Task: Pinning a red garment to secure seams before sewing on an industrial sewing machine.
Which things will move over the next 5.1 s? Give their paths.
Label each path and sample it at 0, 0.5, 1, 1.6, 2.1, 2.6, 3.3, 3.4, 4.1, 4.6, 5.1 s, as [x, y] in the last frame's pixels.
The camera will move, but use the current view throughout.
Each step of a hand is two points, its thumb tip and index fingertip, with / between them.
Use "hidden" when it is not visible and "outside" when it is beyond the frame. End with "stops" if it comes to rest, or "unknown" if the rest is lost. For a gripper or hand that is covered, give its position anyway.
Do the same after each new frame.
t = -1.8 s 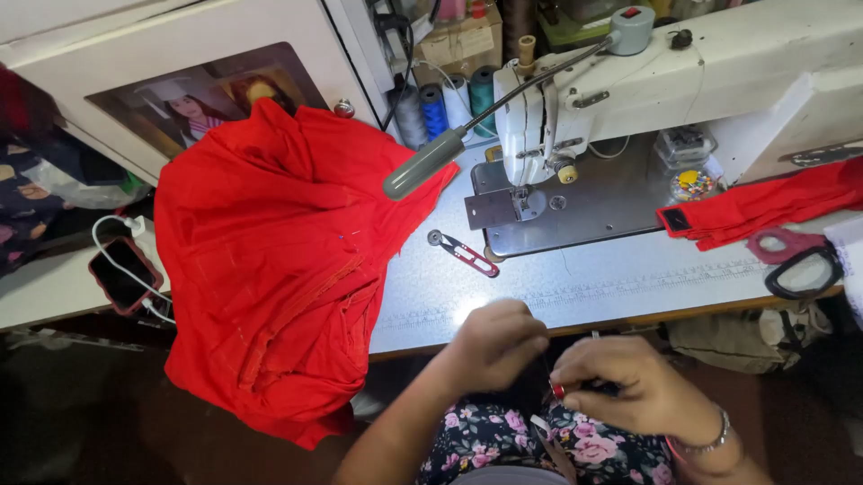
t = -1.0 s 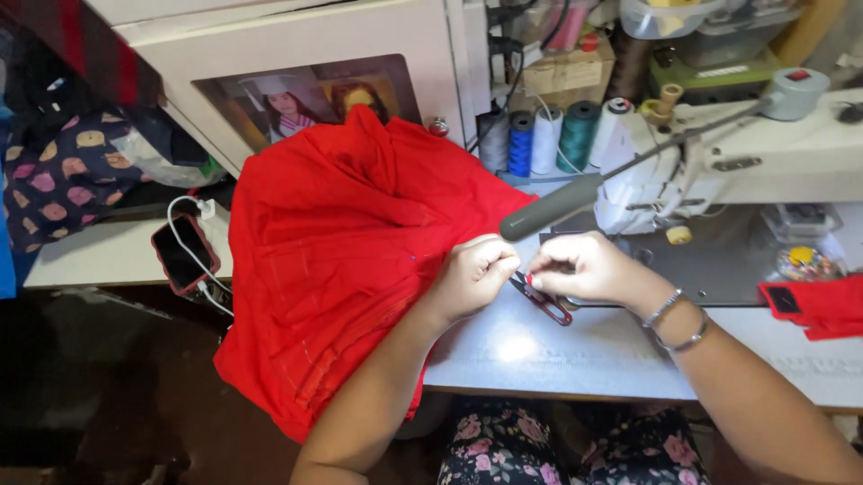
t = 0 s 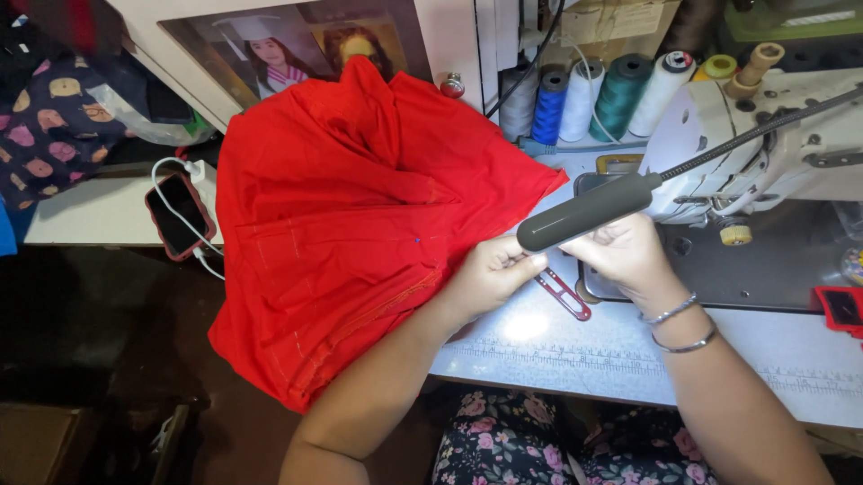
small bobbin of red thread: [544, 263] [544, 258] [549, 281] [545, 275] [554, 255] [552, 265] [549, 280] [563, 249] [554, 286] [563, 258] [557, 254]
left hand: [549, 255]/[556, 261] [551, 256]/[557, 258] [524, 248]/[522, 253] [520, 242]/[525, 244] [549, 247]/[556, 249] [540, 265]/[549, 276] [541, 247]/[554, 252] [544, 256]/[553, 270] [537, 260]/[541, 271] [544, 265]/[551, 278] [549, 275]/[552, 286]
right hand: [554, 234]/[558, 223] [554, 255]/[556, 253] [551, 297]/[541, 283] [548, 283]/[541, 266] [544, 262]/[546, 251] [564, 228]/[562, 228] [553, 277]/[547, 268] [557, 249]/[560, 242] [554, 293]/[547, 285] [555, 264]/[556, 252] [567, 234]/[570, 237]

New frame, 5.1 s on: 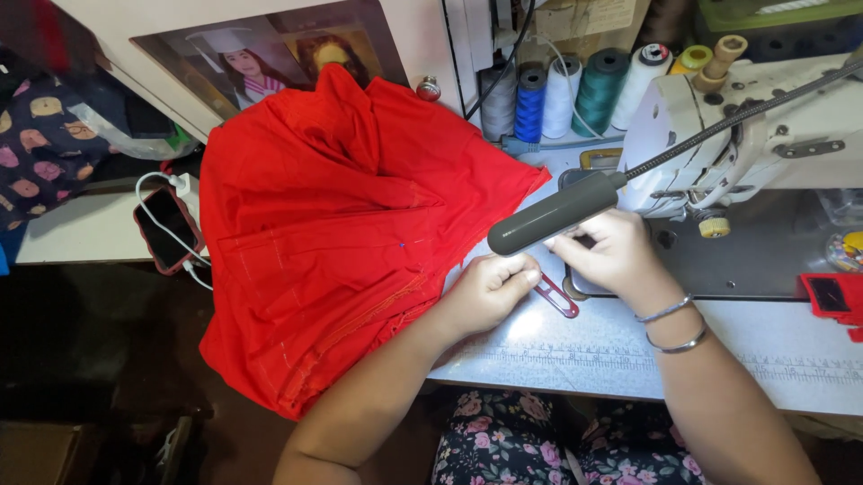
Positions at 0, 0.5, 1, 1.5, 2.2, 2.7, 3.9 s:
small bobbin of red thread: [542, 253] [537, 249] [540, 247] [537, 277] [538, 246] [537, 273] [536, 256]
left hand: [535, 274]/[539, 284] [536, 278]/[540, 287] [531, 274]/[537, 285] [535, 257]/[545, 265] [529, 270]/[537, 279] [535, 250]/[546, 256] [533, 274]/[537, 285]
right hand: [551, 233]/[554, 236] [544, 246]/[544, 244] [547, 243]/[548, 246] [539, 285]/[539, 279] [540, 243]/[549, 245] [541, 278]/[539, 272] [543, 258]/[540, 253]

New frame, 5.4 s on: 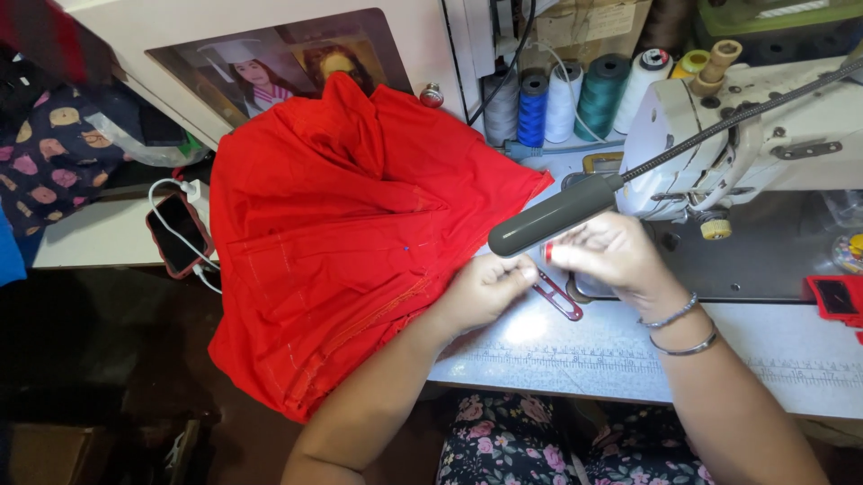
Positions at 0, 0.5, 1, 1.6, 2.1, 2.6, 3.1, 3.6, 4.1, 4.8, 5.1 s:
small bobbin of red thread: [549, 252] [542, 254] [536, 257] [539, 251] [537, 252] [535, 252] [533, 253] hidden hidden [524, 265] [515, 260]
left hand: [532, 272]/[540, 277] [539, 282]/[545, 290] [531, 277]/[539, 283] [520, 255]/[521, 244] [523, 253]/[520, 242] [521, 255]/[518, 250] [530, 255]/[528, 252] [491, 234]/[489, 216] [510, 258]/[515, 247] [527, 270]/[522, 250] [503, 261]/[506, 243]
right hand: [543, 256]/[545, 240] [550, 241]/[555, 240] [544, 259]/[537, 250] [543, 254]/[541, 246] [538, 235]/[531, 246] [537, 237]/[532, 245] [533, 244]/[522, 255] [524, 277]/[522, 293] [528, 274]/[530, 296] [543, 237]/[547, 260] [526, 288]/[523, 300]

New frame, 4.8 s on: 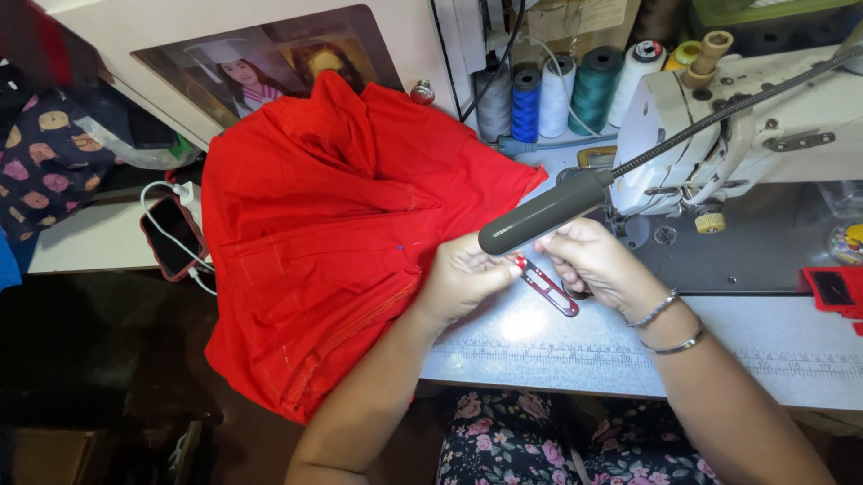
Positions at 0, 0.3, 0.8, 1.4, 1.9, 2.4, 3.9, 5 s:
left hand: [523, 268]/[518, 248] [499, 260]/[502, 241] [515, 260]/[516, 239] [511, 269]/[513, 257] [509, 260]/[513, 244] [529, 269]/[529, 245] [528, 269]/[529, 248] [522, 264]/[519, 241]
right hand: [539, 234]/[543, 258] [524, 286]/[520, 298] [524, 271]/[520, 276] [527, 264]/[521, 276] [526, 287]/[518, 291] [528, 246]/[531, 252] [526, 261]/[529, 269] [525, 274]/[526, 289]

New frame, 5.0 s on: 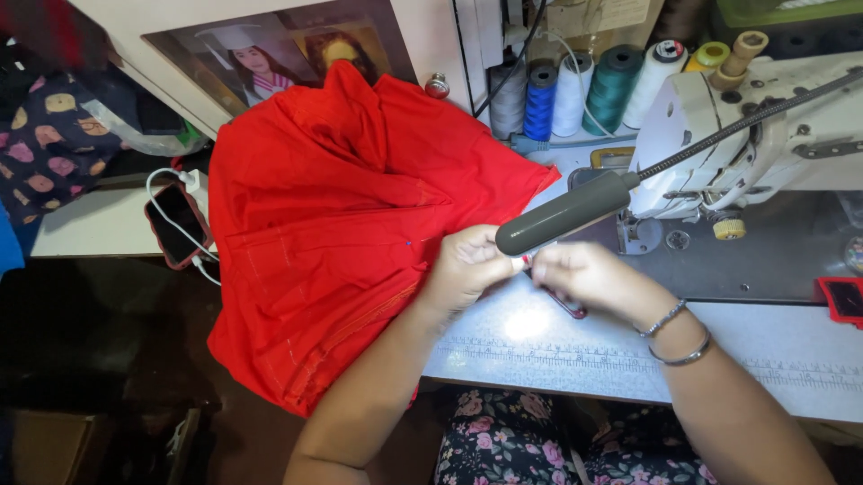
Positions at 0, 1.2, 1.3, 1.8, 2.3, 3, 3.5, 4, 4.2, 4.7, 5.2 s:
small bobbin of red thread: [527, 260] hidden hidden hidden [516, 234] [540, 269] stops
left hand: [533, 261]/[531, 237] [524, 255]/[528, 232] [526, 260]/[533, 241] [523, 264]/[529, 246] [519, 240]/[517, 220] [537, 276]/[540, 258] [522, 266]/[532, 257] [517, 246]/[521, 231] [540, 275]/[542, 257] [524, 268]/[532, 257] [521, 257]/[528, 241]
right hand: [534, 271]/[534, 287] [550, 254]/[546, 259] [536, 239]/[528, 235] [566, 249]/[563, 255] [551, 285]/[546, 287] [553, 233]/[552, 234] [546, 251]/[558, 280] [537, 289]/[531, 301] [539, 236]/[534, 244] [555, 250]/[556, 276] [536, 290]/[536, 306]

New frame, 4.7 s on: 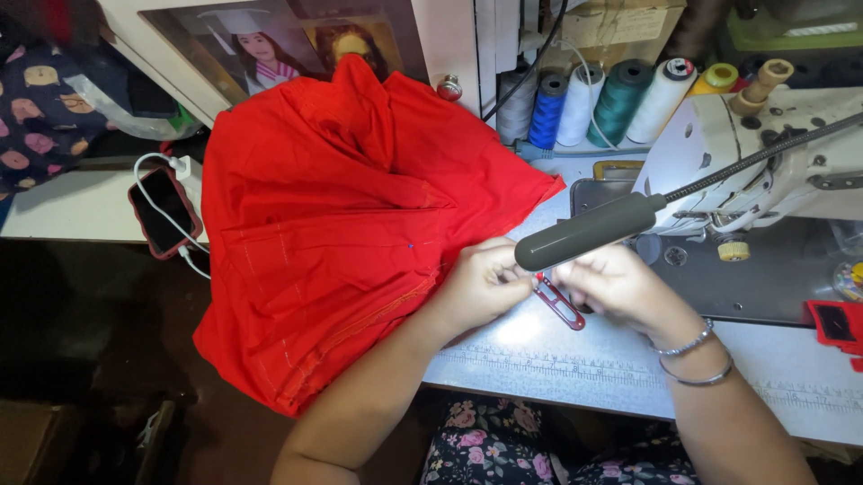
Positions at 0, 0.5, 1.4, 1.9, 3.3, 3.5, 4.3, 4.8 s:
right hand: [558, 265]/[557, 290] [536, 302]/[535, 318] [542, 260]/[544, 277] [554, 249]/[560, 276] [537, 302]/[547, 320] [540, 267]/[545, 289] [543, 252]/[563, 289] [560, 247]/[554, 247]

